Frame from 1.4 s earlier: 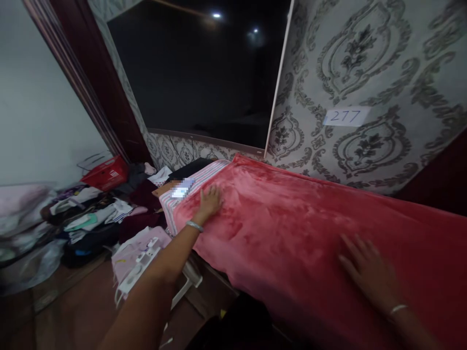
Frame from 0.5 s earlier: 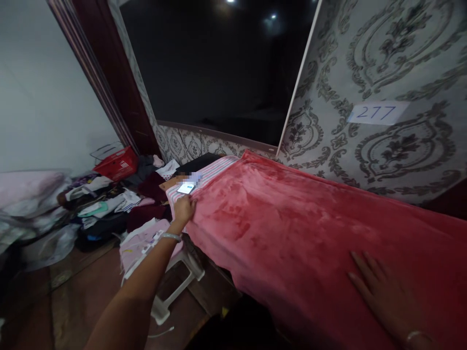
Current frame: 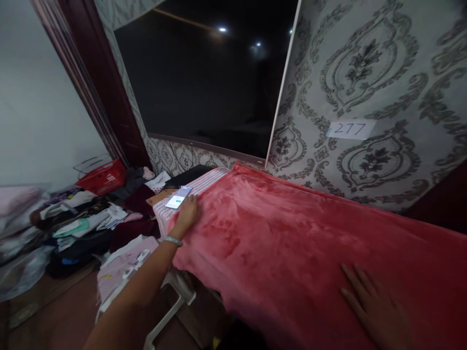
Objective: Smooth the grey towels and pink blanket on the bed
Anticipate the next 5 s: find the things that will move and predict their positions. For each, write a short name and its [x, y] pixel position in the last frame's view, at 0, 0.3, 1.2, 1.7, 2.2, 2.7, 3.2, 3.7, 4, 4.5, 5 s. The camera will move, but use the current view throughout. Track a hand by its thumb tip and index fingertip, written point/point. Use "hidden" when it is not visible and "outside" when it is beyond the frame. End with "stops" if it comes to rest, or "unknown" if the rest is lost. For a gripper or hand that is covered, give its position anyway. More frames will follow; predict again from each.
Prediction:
pink fleece blanket: [347, 258] [345, 256] [363, 278] [365, 283] [366, 286] [362, 284] [356, 283] [363, 280] [355, 275] [335, 263] [332, 261]
left hand: [197, 204]/[197, 197] [224, 197]/[220, 189] [249, 208]/[247, 199] [263, 214]/[258, 204] [259, 217]/[256, 207] [284, 225]/[281, 211] [217, 205]/[210, 199] [293, 233]/[290, 217] [291, 232]/[284, 218] [284, 223]/[276, 211] [285, 222]/[285, 213]
right hand: [342, 289]/[339, 263] [343, 288]/[341, 264] [339, 277]/[339, 258] [340, 277]/[338, 259] [338, 277]/[338, 259] [338, 278]/[337, 259] [337, 279]/[336, 260] [337, 276]/[337, 257] [337, 276]/[337, 256] [370, 254]/[375, 240] [408, 277]/[413, 266]

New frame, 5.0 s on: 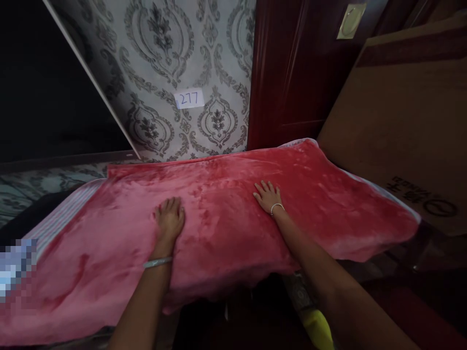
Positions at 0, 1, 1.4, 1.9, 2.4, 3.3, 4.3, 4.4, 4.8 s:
pink fleece blanket: [223, 212] [224, 212] [222, 213] [223, 214] [224, 214] [243, 213] [236, 213] [234, 214] [230, 213]
left hand: [180, 209]/[179, 200] [184, 207]/[182, 199] [184, 205]/[182, 198] [184, 203]/[183, 195] [184, 203]/[181, 197] [254, 212]/[250, 198] [156, 237]/[148, 226] [179, 230]/[172, 216] [137, 238]/[128, 230]
right hand: [253, 192]/[255, 184] [249, 191]/[250, 181] [273, 188]/[274, 179] [331, 192]/[338, 186] [272, 197]/[270, 184] unknown

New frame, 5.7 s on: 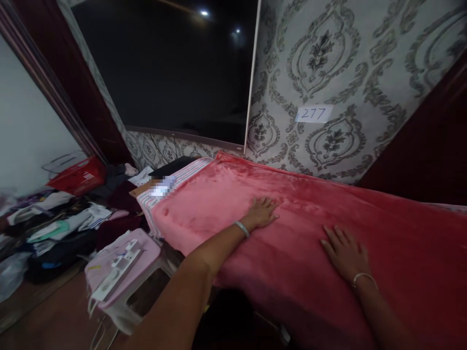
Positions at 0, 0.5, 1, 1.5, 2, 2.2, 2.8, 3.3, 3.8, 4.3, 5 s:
pink fleece blanket: [321, 235] [313, 226] [305, 233] [301, 232] [290, 226] [292, 225] [298, 230] [296, 235] [295, 227] [297, 230] [306, 225]
left hand: [278, 216]/[278, 204] [212, 180]/[206, 176] [263, 194]/[261, 185] [247, 186]/[243, 181] [228, 179]/[223, 177] [228, 176]/[226, 174] [348, 226]/[351, 214] unknown
right hand: [324, 240]/[324, 228] [325, 242]/[325, 229] [326, 226]/[329, 216] [307, 218]/[308, 209] [294, 202]/[296, 193] [318, 200]/[321, 191] [376, 225]/[378, 220] [375, 226]/[378, 221] [325, 210]/[324, 200] [430, 233]/[430, 226] [336, 220]/[328, 206]

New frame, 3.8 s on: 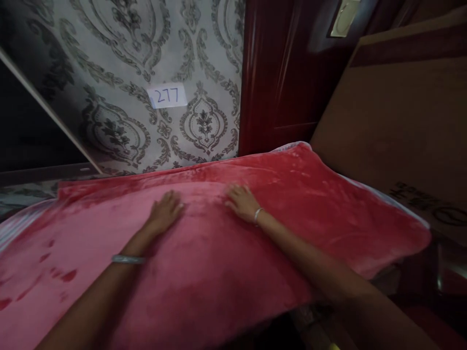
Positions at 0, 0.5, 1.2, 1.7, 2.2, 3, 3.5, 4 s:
pink fleece blanket: [212, 235] [216, 234] [219, 226] [220, 228] [226, 221] [225, 225] [215, 229] [210, 237]
left hand: [188, 206]/[186, 196] [209, 211]/[209, 200] [208, 211]/[208, 200] [206, 214]/[208, 201] [206, 215]/[207, 201] [208, 216]/[210, 202] [209, 210]/[208, 199] [211, 210]/[207, 208]
right hand: [226, 203]/[222, 191] [281, 178]/[279, 172] [237, 204]/[228, 194] [311, 168]/[311, 164] [232, 206]/[220, 196] [299, 153]/[301, 156] [303, 187]/[303, 180] [335, 205]/[337, 197]

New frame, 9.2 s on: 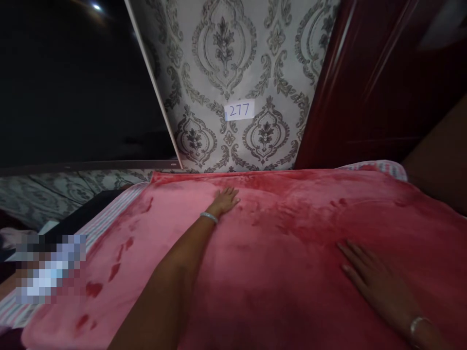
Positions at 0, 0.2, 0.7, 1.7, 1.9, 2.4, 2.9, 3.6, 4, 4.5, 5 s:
pink fleece blanket: [263, 253] [266, 255] [258, 244] [261, 245] [262, 241] [255, 242] [268, 254] [265, 235] [269, 239] [270, 241] [269, 245]
left hand: [239, 198]/[239, 190] [205, 194]/[198, 189] [229, 205]/[226, 194] [232, 204]/[229, 195] [249, 211]/[247, 200] unknown
right hand: [344, 267]/[335, 245] [347, 269]/[336, 245] [248, 207]/[245, 194] [342, 216]/[340, 205] [290, 222]/[286, 207] [452, 263]/[454, 253] [343, 238]/[339, 221] [306, 190]/[303, 182] [345, 185]/[349, 183] [345, 187]/[349, 185] [341, 183]/[345, 179]

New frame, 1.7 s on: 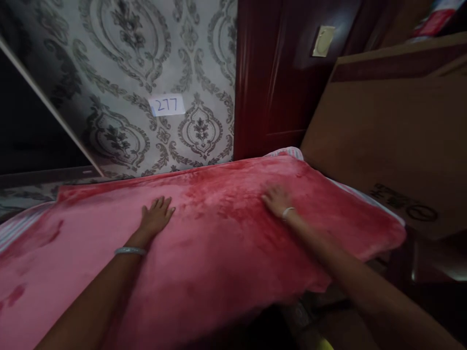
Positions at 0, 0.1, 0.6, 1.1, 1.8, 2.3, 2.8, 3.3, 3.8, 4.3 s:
pink fleece blanket: [208, 238] [208, 234] [206, 237] [213, 244] [213, 228] [216, 231] [220, 232] [222, 235] [214, 224] [211, 226]
left hand: [175, 206]/[173, 198] [192, 209]/[191, 199] unknown
right hand: [265, 195]/[265, 187] [229, 210]/[226, 198] [321, 210]/[323, 204] [266, 212]/[265, 200] [243, 179]/[241, 173] [270, 171]/[273, 168] [270, 172]/[273, 170] [267, 170]/[270, 166] [216, 194]/[211, 183] [244, 173]/[244, 168]

